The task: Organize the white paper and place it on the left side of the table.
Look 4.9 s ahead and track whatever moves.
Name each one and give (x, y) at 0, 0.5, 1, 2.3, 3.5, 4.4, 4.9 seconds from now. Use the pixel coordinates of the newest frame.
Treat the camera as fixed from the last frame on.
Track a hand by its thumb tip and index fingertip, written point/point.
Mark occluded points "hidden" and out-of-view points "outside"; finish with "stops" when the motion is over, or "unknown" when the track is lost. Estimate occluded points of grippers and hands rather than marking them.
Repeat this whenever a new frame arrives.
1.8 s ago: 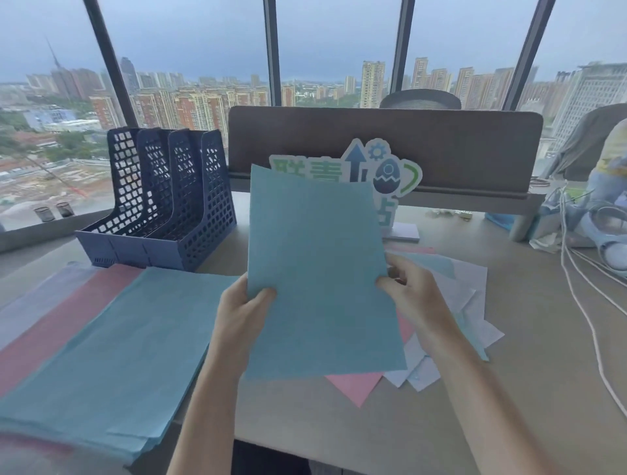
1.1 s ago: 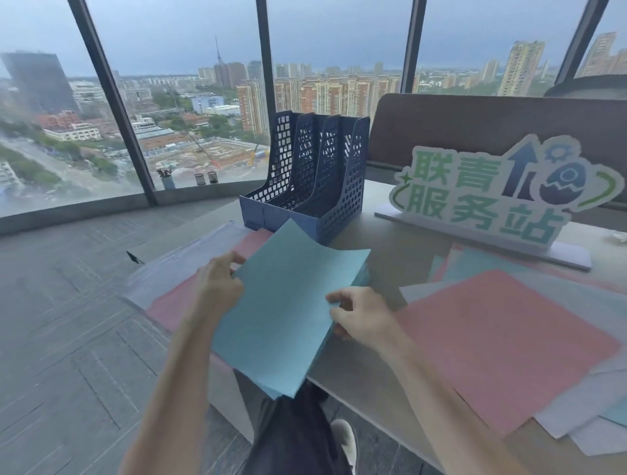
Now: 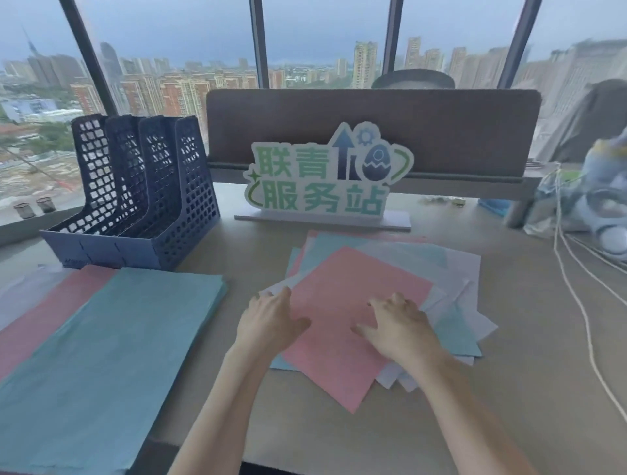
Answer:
bunch of white paper sheets: (438, 294) (438, 294) (438, 294) (404, 272) (391, 248) (350, 275) (351, 282)
pink paper sheet: (343, 318) (349, 310) (344, 305) (311, 289) (280, 279) stops
left hand: (308, 318)/(287, 297) (308, 319)/(286, 300) (329, 318)/(309, 294) (294, 313)/(306, 288) (338, 257)/(344, 247) (322, 286)/(322, 283) (322, 291)/(321, 291)
right hand: (352, 322)/(370, 307) (400, 316)/(420, 311) (405, 301)/(431, 293) (434, 244)/(436, 255) (444, 172)/(443, 197) (453, 289)/(474, 287) (471, 287)/(476, 277)

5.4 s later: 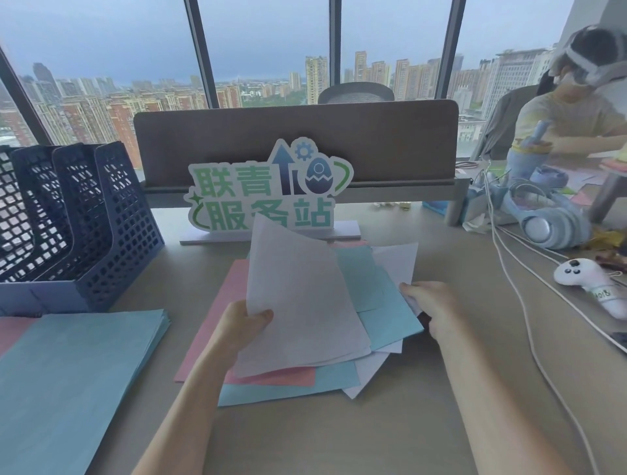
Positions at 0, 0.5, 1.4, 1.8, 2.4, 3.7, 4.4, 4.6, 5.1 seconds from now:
bunch of white paper sheets: (299, 299) (295, 297) (286, 304) (313, 288) (307, 302) (303, 309) (290, 257) (291, 257) (259, 257)
left hand: (270, 311)/(270, 313) (269, 313)/(270, 312) (260, 303)/(266, 303) (243, 277)/(259, 284) (252, 284)/(256, 291) (270, 325)/(273, 291) (254, 284)/(253, 270) (268, 302)/(267, 292) (228, 289)/(238, 281)
right hand: (398, 288)/(402, 297) (387, 251)/(386, 239) (372, 133)/(365, 132) (378, 272)/(382, 267) (365, 291)/(364, 289) (351, 291)/(356, 305) (338, 246)/(340, 244) (336, 262)/(332, 246) (324, 268)/(312, 272)

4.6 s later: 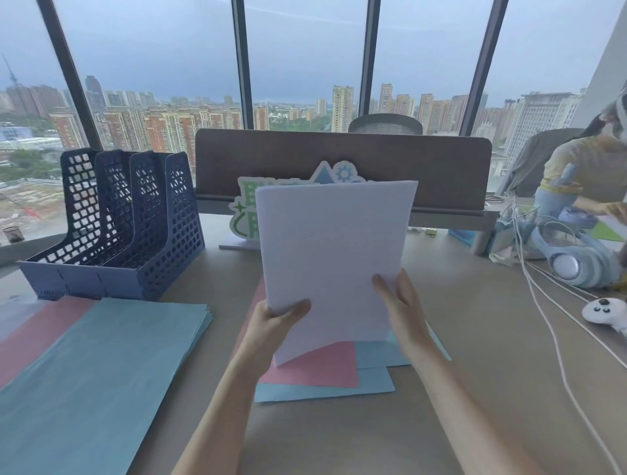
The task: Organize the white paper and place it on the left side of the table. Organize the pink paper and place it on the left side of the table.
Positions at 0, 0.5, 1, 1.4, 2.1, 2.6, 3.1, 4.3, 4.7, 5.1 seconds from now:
blue paper sheets: (103, 372) (103, 372) (103, 372) (103, 372) (111, 373) (155, 351) (144, 348) (64, 399) stops
bunch of white paper sheets: (335, 266) (309, 262) (177, 248) outside outside outside outside outside stops
pink paper sheet: (315, 367) (315, 367) (315, 367) (315, 367) (315, 367) (315, 367) (315, 367) (315, 367) (315, 367) (281, 331)
stack of pink paper: (39, 333) (39, 333) (39, 333) (39, 333) outside outside outside outside stops
left hand: (312, 304)/(309, 296) (280, 288)/(288, 282) (143, 321)/(149, 304) outside outside outside outside outside outside (239, 329)/(230, 323)
right hand: (376, 275)/(373, 260) (363, 279)/(352, 282) (214, 290)/(201, 271) outside outside (23, 349)/(28, 342) (5, 355)/(4, 349) outside (96, 388)/(118, 366) (297, 315)/(322, 307)

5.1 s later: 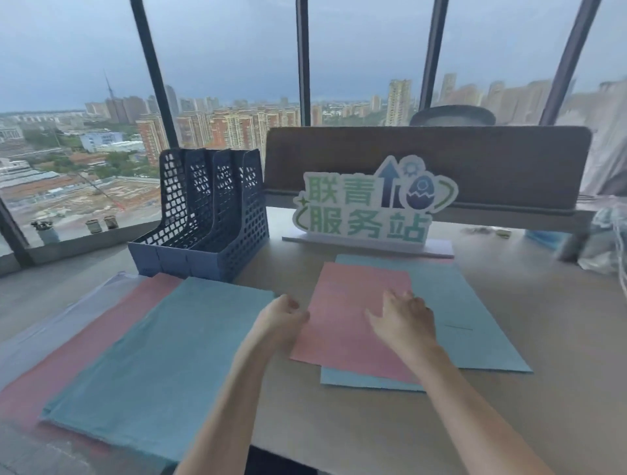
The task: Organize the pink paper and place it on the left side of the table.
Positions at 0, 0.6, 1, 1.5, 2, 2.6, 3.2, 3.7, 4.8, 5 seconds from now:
blue paper sheets: (167, 357) (167, 357) (167, 357) (167, 357) (167, 357) (167, 357) (167, 357) (187, 304) (175, 344) (183, 353)
pink paper sheet: (353, 318) (380, 313) (366, 285) (351, 252) (308, 248) (131, 332) outside outside (99, 346) (114, 322)
left hand: (308, 314)/(298, 308) (338, 318)/(334, 312) (320, 291)/(324, 281) (308, 304)/(322, 287) (248, 288)/(250, 280) (108, 389)/(103, 384) outside outside outside (14, 376)/(17, 349)
right hand: (364, 306)/(387, 301) (405, 315)/(417, 298) (406, 302)/(407, 275) (391, 278)/(386, 277) (350, 268)/(343, 271) (188, 329)/(175, 334) (156, 440)/(148, 397) (208, 316)/(214, 316) (148, 428)/(163, 396) (106, 462)/(156, 400)

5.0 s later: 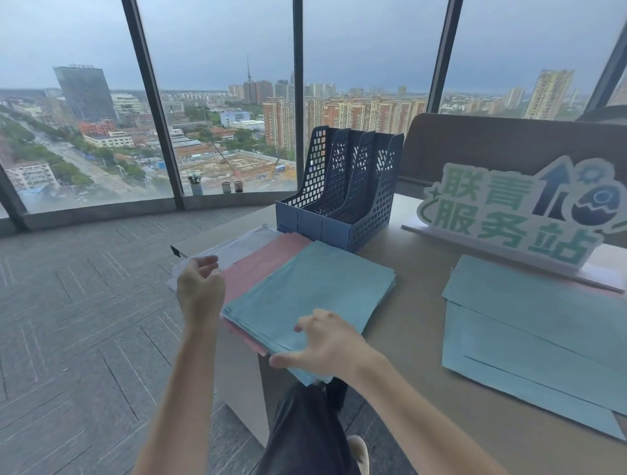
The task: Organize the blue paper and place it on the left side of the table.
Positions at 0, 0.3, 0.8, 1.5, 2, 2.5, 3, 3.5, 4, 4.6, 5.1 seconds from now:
bunch of blue paper sheets: (539, 333) (539, 333) (604, 343) (585, 342) (562, 343) (547, 343) (530, 344) (526, 349) (535, 329) (499, 321) (488, 294)
single white paper sheet: hidden hidden hidden hidden hidden hidden (588, 331) (596, 354) (604, 379) (588, 334) (590, 339)
left hand: (217, 277)/(220, 259) (333, 267)/(340, 262) (501, 356)/(449, 313) (464, 308)/(449, 314) (465, 322)/(451, 314) (460, 328)/(460, 331) (473, 328)/(467, 311) (468, 327)/(457, 300) (456, 310)/(460, 282) (434, 302)/(438, 278) (422, 278)/(422, 250)
right hand: (271, 358)/(298, 329) (399, 306)/(407, 302) (529, 351)/(556, 341) (570, 370)/(596, 378) (552, 356)/(581, 363) (565, 344)/(593, 339) (543, 348)/(553, 348) (572, 339)/(578, 350) (581, 354)/(590, 354) outside outside

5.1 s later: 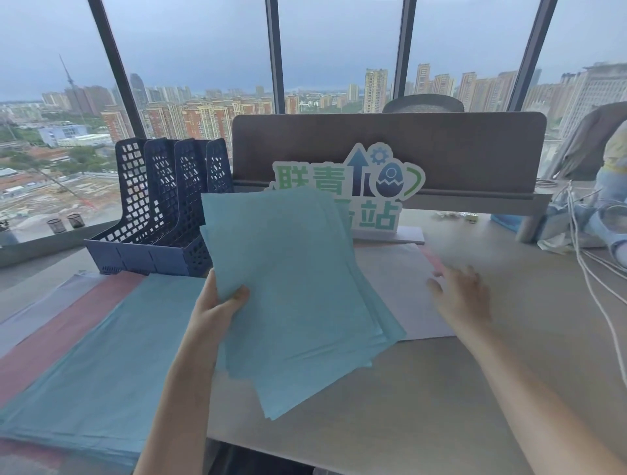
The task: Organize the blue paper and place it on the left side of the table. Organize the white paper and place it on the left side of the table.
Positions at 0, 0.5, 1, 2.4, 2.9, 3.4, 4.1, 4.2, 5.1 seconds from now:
bunch of blue paper sheets: (292, 294) (318, 272) (340, 246) (242, 299) (131, 361) (152, 349) stops
single white paper sheet: (402, 292) (401, 292) (401, 292) (401, 292) (401, 292) (401, 292) (397, 291) (399, 291) (382, 284)
left hand: (249, 290)/(243, 261) (285, 275)/(275, 258) (294, 259)/(285, 238) (179, 307)/(182, 297) (48, 361)/(70, 338) (134, 319)/(136, 307) (371, 310)/(369, 299) (373, 310)/(372, 300) (378, 294)/(376, 309)
right hand: (434, 281)/(438, 281) (354, 287)/(359, 260) (377, 262)/(383, 238) (296, 303)/(293, 270) (178, 372)/(184, 357) (247, 314)/(254, 315) (415, 304)/(445, 288) (417, 306)/(447, 285) (412, 281)/(425, 286)

